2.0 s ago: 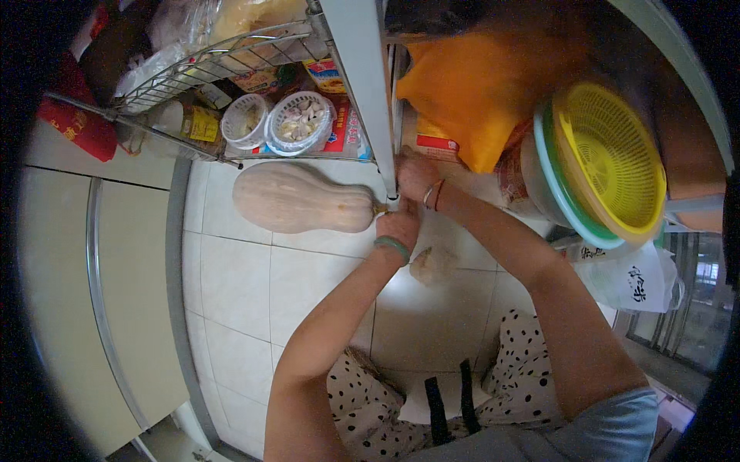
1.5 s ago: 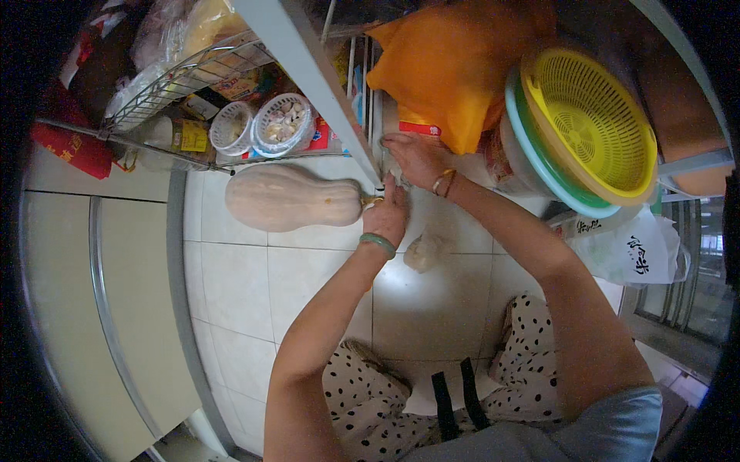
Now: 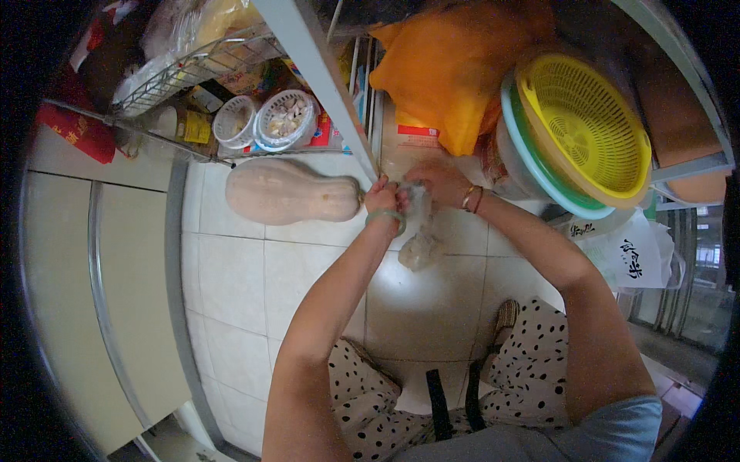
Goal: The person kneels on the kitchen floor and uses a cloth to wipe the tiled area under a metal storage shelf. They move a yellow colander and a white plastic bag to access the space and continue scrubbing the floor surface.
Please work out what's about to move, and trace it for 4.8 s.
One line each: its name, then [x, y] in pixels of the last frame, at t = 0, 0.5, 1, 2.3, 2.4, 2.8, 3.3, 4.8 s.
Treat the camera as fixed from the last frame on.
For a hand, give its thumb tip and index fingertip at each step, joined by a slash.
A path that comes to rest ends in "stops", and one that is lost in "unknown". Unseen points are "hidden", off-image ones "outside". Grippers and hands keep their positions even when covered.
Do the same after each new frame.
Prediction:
gray-green cleaning cloth: [416, 203] [434, 158] [383, 127] [427, 180] [442, 177] [429, 179] [419, 197] [416, 182]
left hand: [389, 184]/[387, 175] [421, 156]/[422, 143] [436, 200]/[437, 179] [406, 189]/[407, 174] [414, 185]/[415, 173] [410, 189]/[416, 188] [406, 189]/[407, 185] [389, 192]/[392, 189]
right hand: [422, 179]/[409, 177] [438, 152]/[427, 141] [389, 132]/[384, 123] [433, 173]/[425, 167] [439, 165]/[432, 161] [424, 171]/[423, 167] [420, 173]/[418, 166] [420, 179]/[417, 175]

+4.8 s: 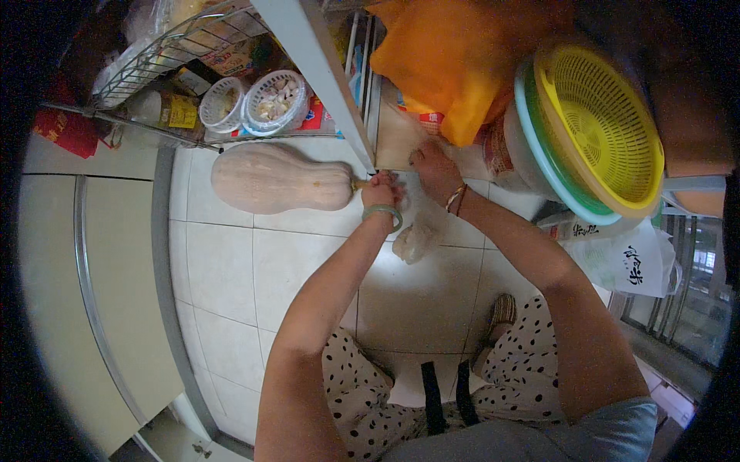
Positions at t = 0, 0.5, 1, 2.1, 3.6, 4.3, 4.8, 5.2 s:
gray-green cleaning cloth: [419, 167] [397, 172] [390, 159] [417, 222] [447, 181] [440, 188] [438, 190] [420, 184]
left hand: [389, 176]/[392, 173] [382, 178]/[389, 175] [392, 182]/[395, 172] [385, 189]/[385, 179] [400, 199]/[405, 161] [396, 190]/[400, 159] [392, 193]/[401, 161] [393, 196]/[403, 164]
right hand: [422, 164]/[420, 160] [407, 165]/[406, 161] [391, 147]/[391, 141] [415, 203]/[415, 201] [450, 165]/[450, 159] [445, 164]/[444, 153] [443, 175]/[440, 168] [422, 159]/[422, 154]

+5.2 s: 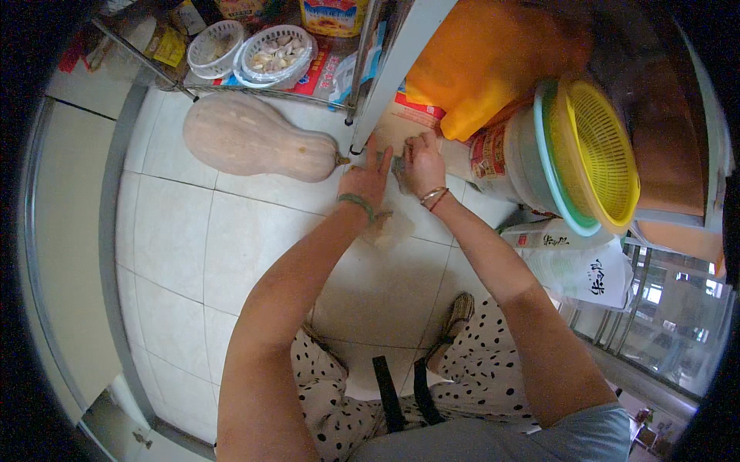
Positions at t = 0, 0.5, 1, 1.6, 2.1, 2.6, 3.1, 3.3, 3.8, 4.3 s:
gray-green cleaning cloth: [402, 172] [418, 182] [397, 182] [415, 189] [424, 174] [402, 149] [395, 178] [394, 133] [373, 168] [391, 130]
left hand: [371, 179]/[388, 149] [366, 176]/[380, 147] [367, 180]/[376, 145] [379, 171]/[389, 145] [384, 179]/[390, 146] [379, 177]/[390, 152] [364, 178]/[369, 149] [364, 183]/[371, 158] [359, 182]/[361, 170] [367, 188]/[368, 143]
right hand: [409, 148]/[410, 143] [428, 161]/[427, 153] [411, 161]/[410, 149] [423, 186]/[419, 174] [433, 159]/[429, 145] [402, 116]/[405, 103] [399, 160]/[392, 146] [399, 112]/[400, 99] [375, 164]/[371, 156] [390, 106]/[390, 96]

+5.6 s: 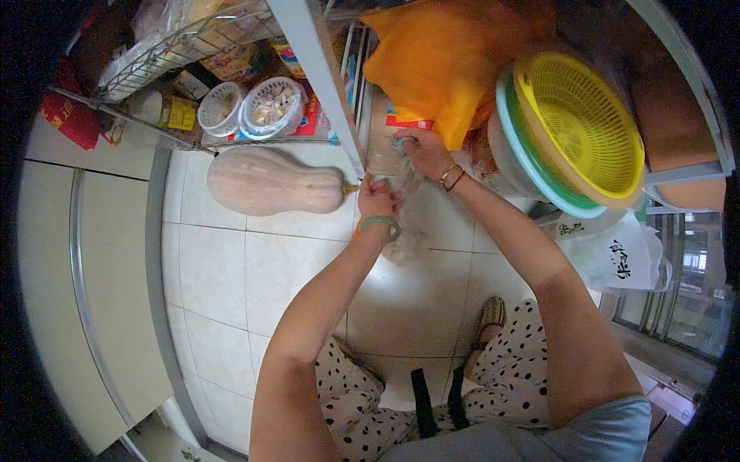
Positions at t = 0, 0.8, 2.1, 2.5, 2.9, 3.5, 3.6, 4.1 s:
gray-green cleaning cloth: [407, 164] [400, 147] [387, 157] [375, 142] [366, 174] [382, 161] [378, 166] [379, 179]
left hand: [383, 187]/[367, 173] [400, 172]/[396, 158] [388, 169]/[385, 168] [393, 199]/[379, 172] [375, 202]/[375, 185] [382, 186]/[374, 181] [381, 184]/[372, 180] [376, 189]/[369, 178]
right hand: [400, 145]/[392, 139] [387, 129]/[384, 123] [397, 137]/[395, 127] [380, 122]/[373, 109] [379, 166]/[365, 161] [372, 139]/[376, 131] [368, 150]/[371, 137] [382, 170]/[390, 158]

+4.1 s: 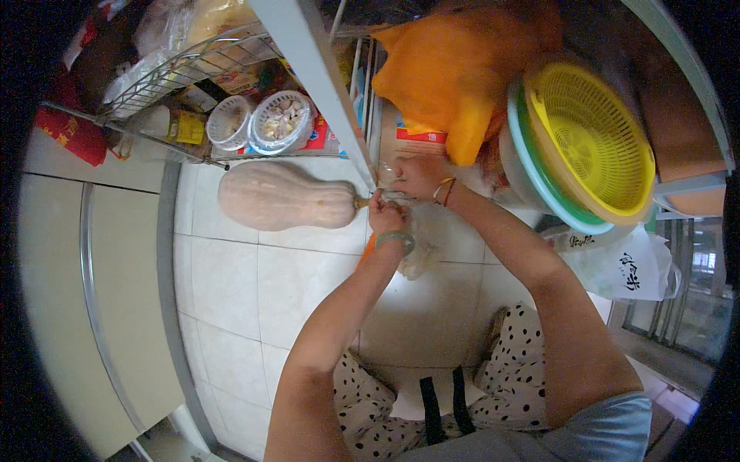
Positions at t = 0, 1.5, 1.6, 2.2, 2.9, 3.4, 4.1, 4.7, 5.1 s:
gray-green cleaning cloth: [395, 191] [415, 168] [414, 168] [416, 170] [421, 169] [419, 170] [421, 170] [422, 170] [397, 167]
left hand: [392, 200]/[385, 189] [405, 182]/[401, 176] [404, 182]/[401, 176] [405, 184]/[402, 176] [404, 183]/[402, 177] [403, 183]/[401, 177] [404, 183]/[401, 175] [396, 179]/[406, 185] [391, 176]/[404, 188]
right hand: [399, 182]/[406, 170] [399, 130]/[406, 131] [399, 131]/[405, 131] [403, 133]/[402, 133] [404, 130]/[404, 135] [409, 130]/[407, 138] [413, 126]/[409, 136] [405, 133]/[405, 133] [397, 141]/[396, 131]

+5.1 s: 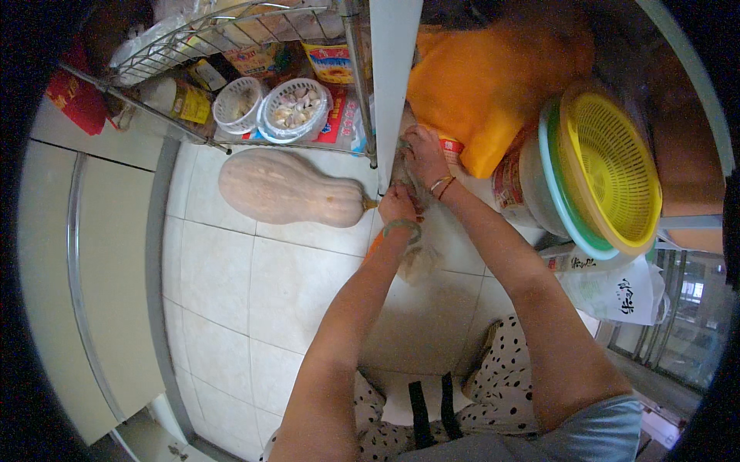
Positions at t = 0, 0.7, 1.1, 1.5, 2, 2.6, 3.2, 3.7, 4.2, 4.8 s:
gray-green cleaning cloth: [406, 171] [402, 185] [389, 190] [430, 197] [428, 173] [421, 171] [452, 211] [412, 165] [476, 226] [470, 193]
left hand: [400, 179]/[411, 193] [391, 192]/[401, 198] [384, 199]/[391, 200] [410, 201]/[406, 199] [412, 204]/[419, 179] [410, 203]/[411, 176] [408, 208]/[411, 184] [402, 216]/[404, 192] [428, 224]/[444, 207] [430, 170]/[438, 150]
right hand: [409, 145]/[409, 134] [399, 133]/[395, 123] [393, 180]/[389, 172] [423, 172]/[420, 165] [437, 174]/[434, 156] [435, 170]/[432, 150] [465, 201]/[456, 186] [420, 183]/[416, 169] [479, 233]/[484, 232] [474, 188]/[475, 175]

